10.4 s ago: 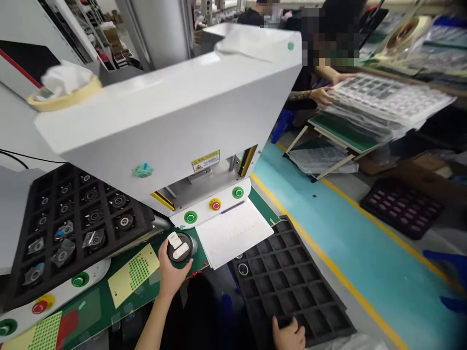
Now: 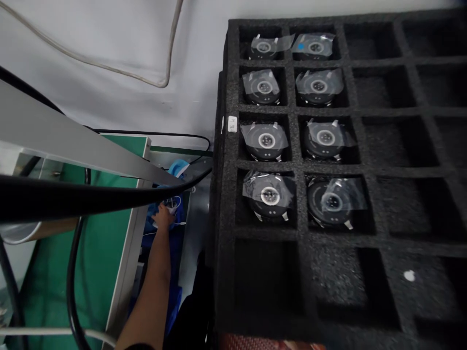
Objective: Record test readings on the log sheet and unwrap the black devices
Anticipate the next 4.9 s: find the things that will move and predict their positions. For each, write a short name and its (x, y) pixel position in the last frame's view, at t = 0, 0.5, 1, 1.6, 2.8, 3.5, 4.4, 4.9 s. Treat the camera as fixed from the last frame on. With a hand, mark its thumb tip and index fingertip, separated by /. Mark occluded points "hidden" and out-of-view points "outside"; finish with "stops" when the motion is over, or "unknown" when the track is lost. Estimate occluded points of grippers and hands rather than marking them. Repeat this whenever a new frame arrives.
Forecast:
white power bank: (168, 204) (167, 212) (165, 222) (179, 267) hidden hidden hidden hidden
white charging cable: (176, 202) (180, 224) (187, 256) (167, 225) outside hidden hidden hidden

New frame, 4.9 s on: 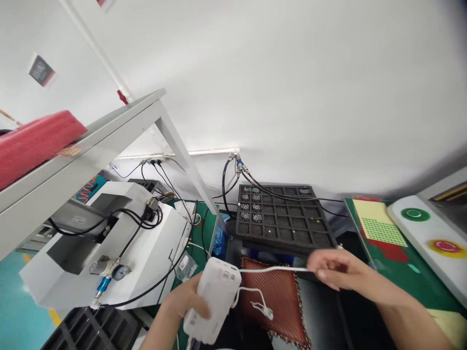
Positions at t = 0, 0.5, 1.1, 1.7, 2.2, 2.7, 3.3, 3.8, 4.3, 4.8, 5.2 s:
white power bank: (214, 298) (227, 298) (259, 320) (252, 324) (238, 299) (224, 308) (224, 301) (226, 292) (227, 291) (233, 290) (235, 300)
white charging cable: (257, 275) (294, 296) (256, 270) (330, 307) outside (279, 340) (269, 328) (263, 320) (252, 311) (256, 311) (265, 313)
left hand: (213, 327)/(229, 288) (226, 320)/(239, 288) outside/(268, 316) outside/(267, 318) (234, 315)/(246, 274) (220, 318)/(228, 274) (216, 306)/(222, 267) (215, 289)/(219, 261) (219, 285)/(223, 261) (223, 283)/(229, 261) (226, 289)/(233, 269)
right hand: (314, 270)/(307, 274) (354, 338)/outside (277, 271)/(258, 271) (364, 254)/(373, 266) outside outside (253, 342)/(262, 334) (241, 300)/(254, 311) (238, 303)/(254, 311) (244, 300)/(260, 311) (250, 322)/outside

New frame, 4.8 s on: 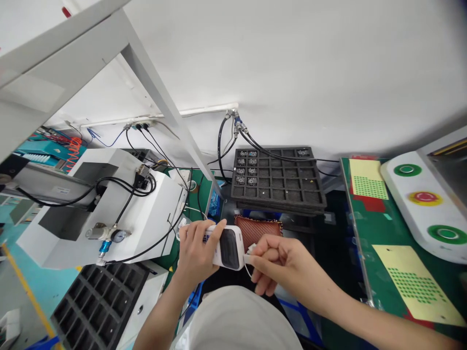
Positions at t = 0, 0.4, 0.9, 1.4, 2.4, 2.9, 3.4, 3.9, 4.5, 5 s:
white power bank: (226, 247) (229, 257) (218, 251) (227, 250) (212, 236) (206, 231) (219, 229) (218, 230) (226, 250) (226, 253)
white charging cable: (250, 264) (259, 266) (266, 263) (263, 258) (245, 241) (240, 235) (245, 215) (241, 213) (249, 216) (247, 215)
left hand: (216, 242)/(223, 222) (220, 247)/(227, 229) (209, 240)/(214, 218) (217, 239)/(224, 222) unknown
right hand: (239, 257)/(253, 264) (244, 276)/(277, 307) (255, 257)/(279, 299) (248, 253)/(271, 293) (285, 236)/(264, 234) (262, 248)/(262, 253) (249, 286)/(237, 272) (234, 313)/(228, 307) (233, 232)/(232, 241) (236, 233)/(233, 235)

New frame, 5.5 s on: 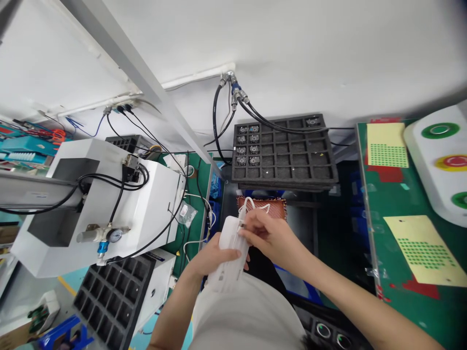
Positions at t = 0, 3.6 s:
white power bank: (229, 254) (233, 176)
white charging cable: (252, 205) (205, 164)
left hand: (245, 254)/(246, 247) (193, 151)/(197, 153)
right hand: (240, 232)/(243, 230) (235, 180)/(231, 174)

